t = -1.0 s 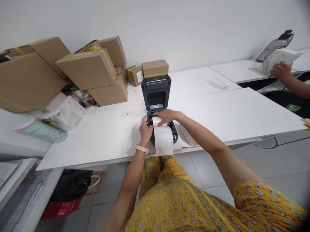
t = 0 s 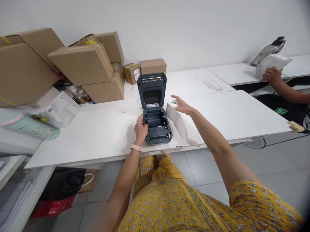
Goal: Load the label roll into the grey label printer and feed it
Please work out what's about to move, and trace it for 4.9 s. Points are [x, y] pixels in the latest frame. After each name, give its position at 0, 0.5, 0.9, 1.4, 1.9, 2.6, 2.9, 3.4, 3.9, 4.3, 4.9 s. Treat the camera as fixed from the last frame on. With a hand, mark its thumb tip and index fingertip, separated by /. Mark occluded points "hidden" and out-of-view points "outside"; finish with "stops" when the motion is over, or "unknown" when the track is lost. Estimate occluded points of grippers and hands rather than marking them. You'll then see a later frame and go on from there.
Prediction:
grey label printer: [155, 111] [154, 110] [154, 110] [155, 111] [155, 110] [154, 111] [154, 110] [154, 110] [154, 111] [154, 111] [156, 123]
small white label roll: [178, 124] [178, 124] [181, 120] [153, 119] [153, 121] [153, 124] stops
left hand: [146, 125]/[143, 114] [146, 125]/[143, 114] [146, 125]/[144, 114] [146, 125]/[143, 114] [146, 125]/[144, 114] [147, 124]/[144, 114] [148, 124]/[144, 114] [150, 124]/[144, 114] [158, 133]/[144, 122] [160, 141]/[141, 130] [161, 142]/[140, 133]
right hand: [170, 110]/[170, 96] [174, 114]/[175, 100] [182, 122]/[178, 119] [155, 121]/[150, 118] unknown

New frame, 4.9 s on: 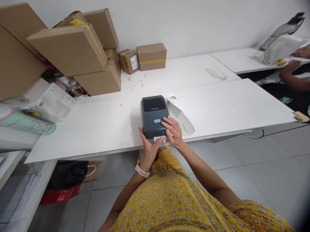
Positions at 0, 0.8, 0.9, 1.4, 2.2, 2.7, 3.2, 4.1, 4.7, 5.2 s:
grey label printer: [155, 116] [156, 116] [156, 116] [156, 116] [155, 116] [156, 112] [153, 103] stops
small white label roll: [155, 116] [155, 116] [155, 116] [155, 116] [155, 116] [155, 116] [155, 116] [193, 103] [182, 113] [183, 114]
left hand: [160, 135]/[139, 127] [148, 136]/[147, 135] [153, 138]/[157, 144] [166, 136]/[163, 146] [137, 133]/[138, 126] [140, 112]/[135, 103] [148, 116]/[142, 106] [144, 117]/[141, 106] stops
right hand: [167, 130]/[160, 122] [170, 128]/[160, 124] [170, 127]/[160, 124] [169, 127]/[160, 123] [164, 127]/[159, 121] [170, 106]/[174, 90] unknown

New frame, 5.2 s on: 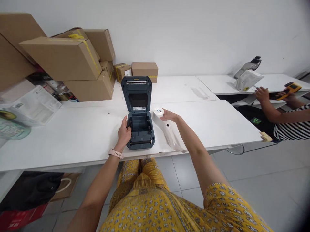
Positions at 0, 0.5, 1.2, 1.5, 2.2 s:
large white label roll: [159, 114] [151, 118] [138, 124] stops
left hand: [130, 128]/[126, 116] [130, 128]/[127, 115] [130, 128]/[130, 117] [130, 127]/[131, 117] [136, 137]/[130, 127]

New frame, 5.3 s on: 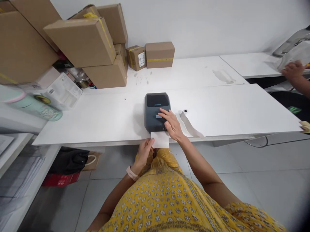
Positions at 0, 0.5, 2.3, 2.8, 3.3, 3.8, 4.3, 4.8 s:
grey label printer: [157, 112] [157, 113] [158, 113] [158, 113] [158, 111] [157, 99] stops
large white label roll: [156, 109] [156, 109] [156, 109] [156, 109] [156, 109] [156, 109] [156, 107] [167, 98]
right hand: [165, 123]/[156, 116] [166, 120]/[157, 117] [170, 125]/[173, 117] [173, 124]/[172, 118] [174, 123]/[174, 112] [166, 68]/[167, 59] [157, 110]/[152, 102] [168, 107]/[159, 89]

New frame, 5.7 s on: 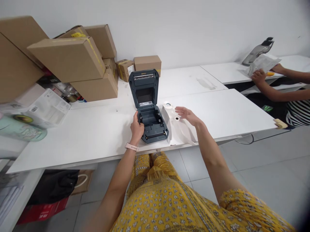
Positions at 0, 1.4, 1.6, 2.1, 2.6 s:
small white label roll: [177, 120] [151, 121] stops
right hand: [177, 117]/[174, 108] [152, 124]/[150, 126] [154, 128]/[151, 127] [152, 134]/[148, 130] [152, 138]/[148, 133]

